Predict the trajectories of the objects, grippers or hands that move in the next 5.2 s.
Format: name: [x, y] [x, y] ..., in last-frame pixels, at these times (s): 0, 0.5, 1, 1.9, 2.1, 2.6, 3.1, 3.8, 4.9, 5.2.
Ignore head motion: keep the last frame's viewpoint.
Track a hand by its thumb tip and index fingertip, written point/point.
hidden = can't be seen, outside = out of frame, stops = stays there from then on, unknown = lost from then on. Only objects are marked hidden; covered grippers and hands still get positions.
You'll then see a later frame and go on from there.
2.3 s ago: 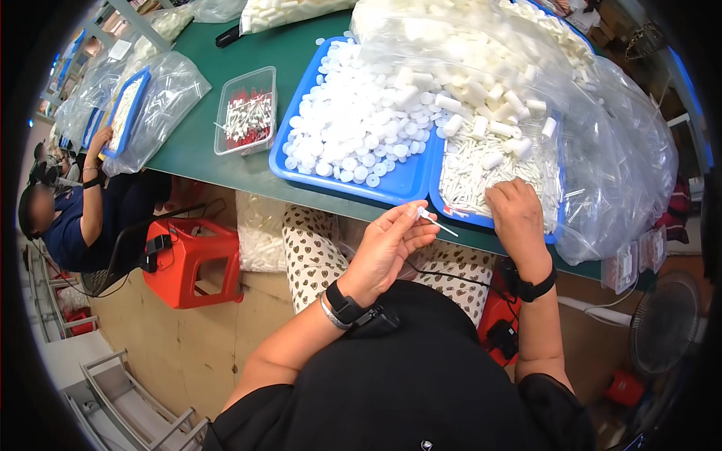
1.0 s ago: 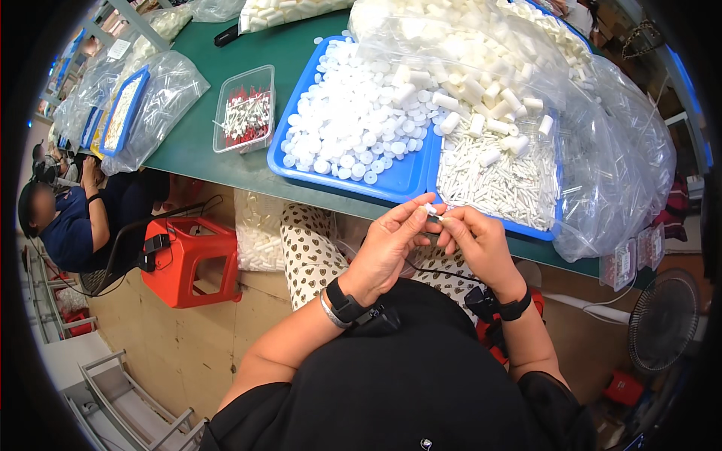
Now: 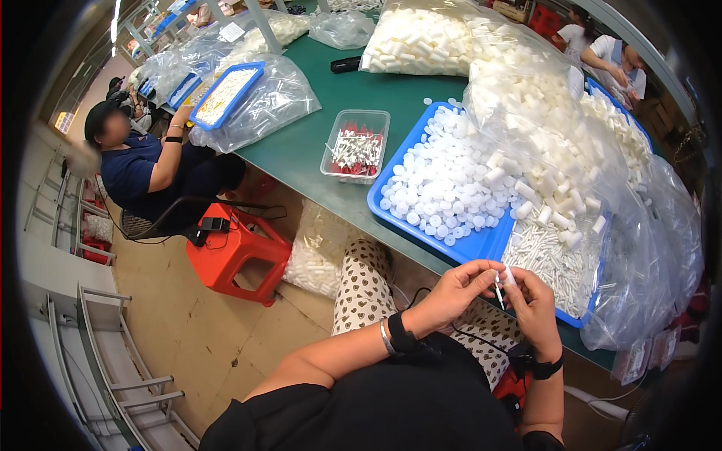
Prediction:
thin pin with white disc end: [499, 290] [486, 307] [481, 295] [478, 291] [471, 286] hidden hidden hidden hidden hidden
white plastic cylinder: [509, 277] [492, 301] [483, 306] [490, 301] [484, 295] [482, 286] [473, 291] [478, 293] [467, 289] [454, 306]
left hand: [492, 273]/[503, 269] [484, 289]/[490, 285] [478, 288]/[485, 284] [489, 295]/[494, 297] [480, 285]/[487, 289] [474, 272]/[485, 277] [477, 292]/[480, 283] [471, 275]/[491, 269] [455, 272]/[478, 273] [450, 284]/[472, 292]
right hand: [509, 286]/[505, 274] [499, 292]/[485, 293] [493, 300]/[485, 301] [597, 281]/[597, 278] [594, 282]/[597, 275] [528, 301]/[537, 284] [490, 305]/[496, 288] [476, 299]/[484, 286] [468, 292]/[461, 293] [458, 300]/[447, 307]

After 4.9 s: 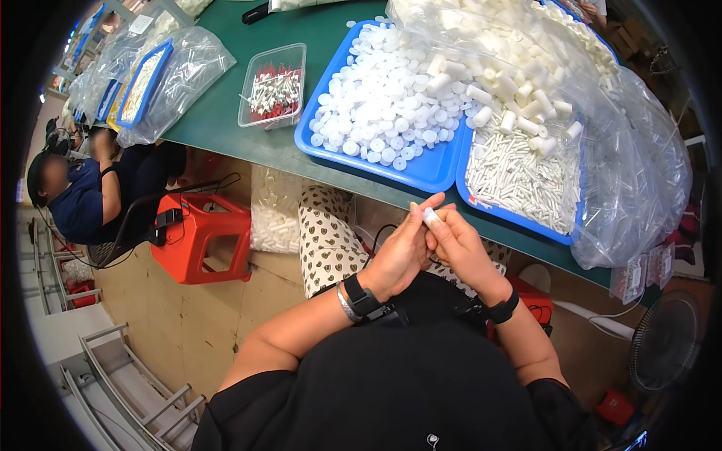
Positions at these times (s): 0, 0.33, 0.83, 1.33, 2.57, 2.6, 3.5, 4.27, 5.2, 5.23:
white plastic cylinder: [432, 219] [422, 240] hidden hidden hidden hidden hidden hidden hidden hidden
translucent white plastic disc: hidden hidden hidden hidden [444, 184] [451, 187] [453, 189] [447, 205] stops
thin pin with white head: hidden hidden hidden hidden hidden hidden [480, 199] [463, 213] [455, 210] [456, 210]
left hand: [413, 201]/[443, 198] [412, 216]/[440, 220] [398, 232]/[411, 239] [435, 167]/[437, 151] [437, 173]/[452, 175] [438, 175]/[452, 176] [440, 181]/[459, 176] [440, 200]/[450, 193] [442, 206]/[457, 203] [442, 205]/[457, 202]
right hand: [434, 222]/[427, 225] [425, 232]/[416, 242] [424, 245]/[426, 220] [531, 181]/[526, 168] [496, 173]/[501, 165] [494, 174]/[498, 167] [494, 200]/[492, 191] [477, 219]/[484, 219] [457, 215]/[459, 219] [458, 215]/[459, 219]

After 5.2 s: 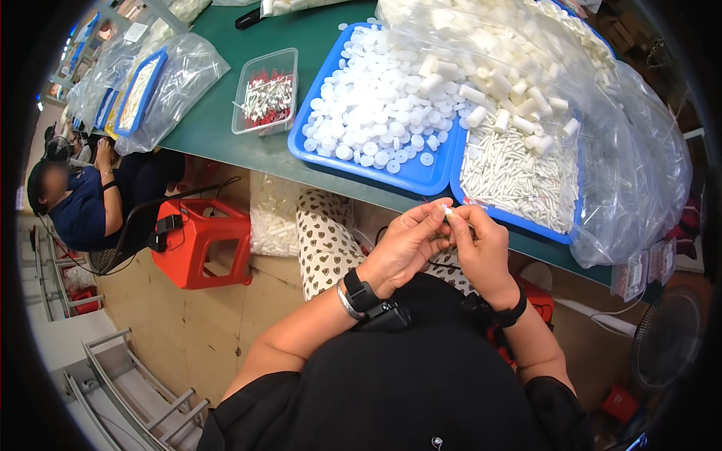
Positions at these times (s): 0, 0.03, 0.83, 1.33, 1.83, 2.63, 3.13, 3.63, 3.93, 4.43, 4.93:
translucent white plastic disc: [444, 210] [445, 209] [448, 198] [452, 193] [445, 194] [421, 198] [439, 208] [437, 209] [448, 209] [468, 203] hidden
thin pin with white head: [450, 212] [451, 212] [463, 212] [469, 206] [464, 206] [439, 211] [450, 217] [453, 220] [461, 223] [477, 220] [468, 230]
white plastic cylinder: hidden hidden hidden hidden hidden hidden hidden hidden hidden [482, 204] [465, 221]
left hand: [436, 208]/[452, 205] [437, 208]/[452, 204] [435, 190]/[454, 190] [442, 185]/[461, 183] [434, 185]/[454, 182] [412, 193]/[429, 186] [435, 211]/[445, 194] [430, 206]/[439, 197] [437, 201]/[452, 200] [460, 196]/[474, 190] [449, 203]/[463, 204]
right hand: [452, 217]/[454, 221] [453, 217]/[455, 221] [507, 182]/[507, 179] [479, 217]/[481, 218] [480, 221]/[485, 224] [465, 228]/[466, 222] [461, 225]/[459, 220] [493, 194]/[481, 180] [554, 149]/[550, 138] [477, 214]/[473, 202] [467, 221]/[462, 219]

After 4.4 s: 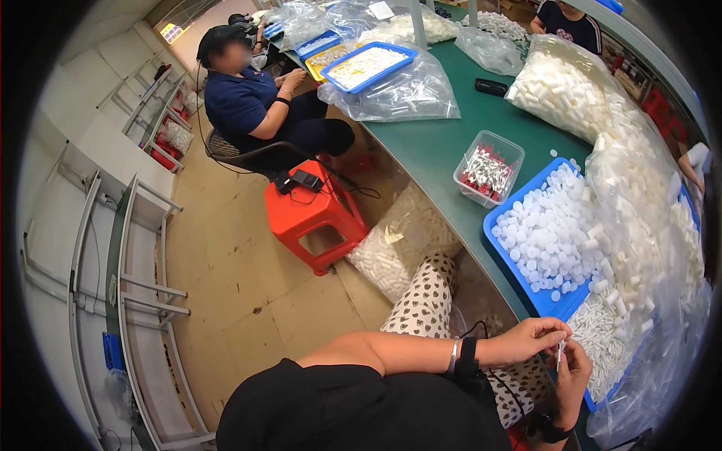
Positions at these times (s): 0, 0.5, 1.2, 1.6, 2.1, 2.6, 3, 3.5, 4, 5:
white plastic cylinder: [565, 347] [550, 352] [537, 350] [535, 360] [547, 333] [545, 334] [540, 344] [546, 343] [533, 348] [518, 349]
left hand: [562, 333]/[570, 335] [552, 333]/[556, 339] [540, 336]/[540, 338] [543, 344]/[541, 356] [551, 320]/[551, 328] [553, 340]/[551, 332] [552, 344]/[561, 342] [553, 323]/[567, 328] [539, 326]/[557, 330] [518, 324]/[537, 330]
right hand: [558, 352]/[560, 343] [551, 352]/[547, 350] [587, 359]/[588, 356] [631, 348]/[637, 337] [605, 353]/[610, 344] [551, 350]/[555, 344] [546, 355]/[549, 348] [545, 345]/[551, 337] [531, 347]/[532, 346] [507, 353]/[512, 345]

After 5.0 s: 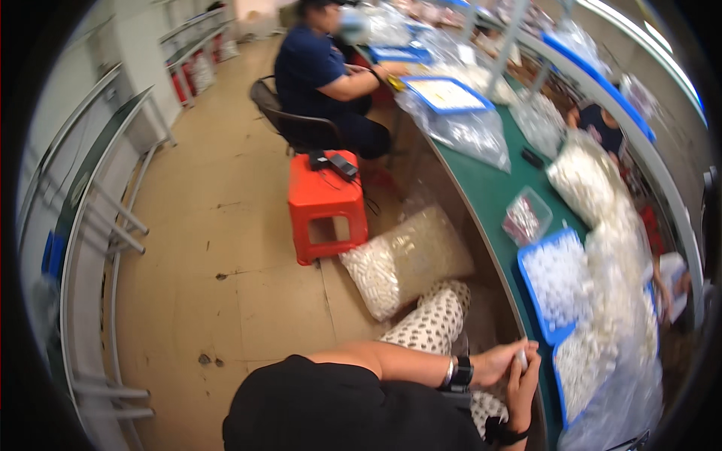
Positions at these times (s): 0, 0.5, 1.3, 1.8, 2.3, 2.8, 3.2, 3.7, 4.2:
white plastic cylinder: [522, 359] [509, 353] [508, 352] [507, 351] [492, 361] [478, 368] hidden hidden hidden
left hand: [523, 339]/[535, 347] [514, 335]/[521, 347] [513, 329]/[519, 343] [516, 334]/[522, 351] [498, 345]/[505, 361] [484, 357]/[488, 367] [497, 347]/[497, 352] [543, 333]/[549, 331] [556, 335]/[559, 330]
right hand: [518, 358]/[521, 353] [514, 356]/[503, 356] [509, 344]/[504, 338] [507, 352]/[501, 356] [499, 360]/[484, 365] [479, 366]/[476, 366] [493, 370]/[495, 367] [570, 389]/[573, 384] [584, 382]/[582, 379]

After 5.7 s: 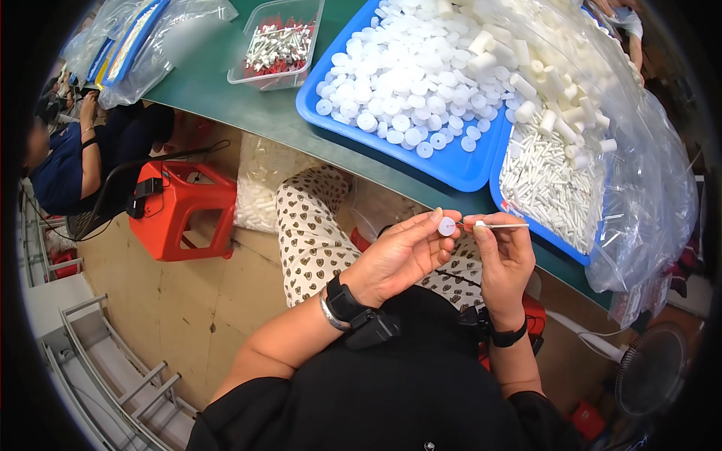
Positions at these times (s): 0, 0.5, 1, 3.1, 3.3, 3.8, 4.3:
translucent white plastic disc: [447, 227] [447, 224] [452, 229] [444, 199] [434, 206] [453, 224] [448, 229]
thin pin with white head: [499, 225] [490, 232] [460, 231] [470, 213] [454, 217] [459, 229] [460, 249]
left hand: [432, 211]/[457, 216] [435, 211]/[453, 212] [443, 222]/[454, 215] [430, 195]/[448, 186] [422, 201]/[439, 191] [443, 226]/[454, 213] [440, 220]/[456, 221]
right hand: [477, 230]/[483, 220] [470, 234]/[474, 226] [465, 238]/[466, 236] [497, 229]/[494, 227] [479, 232]/[481, 228] [466, 232]/[462, 230] [549, 137]/[546, 119]

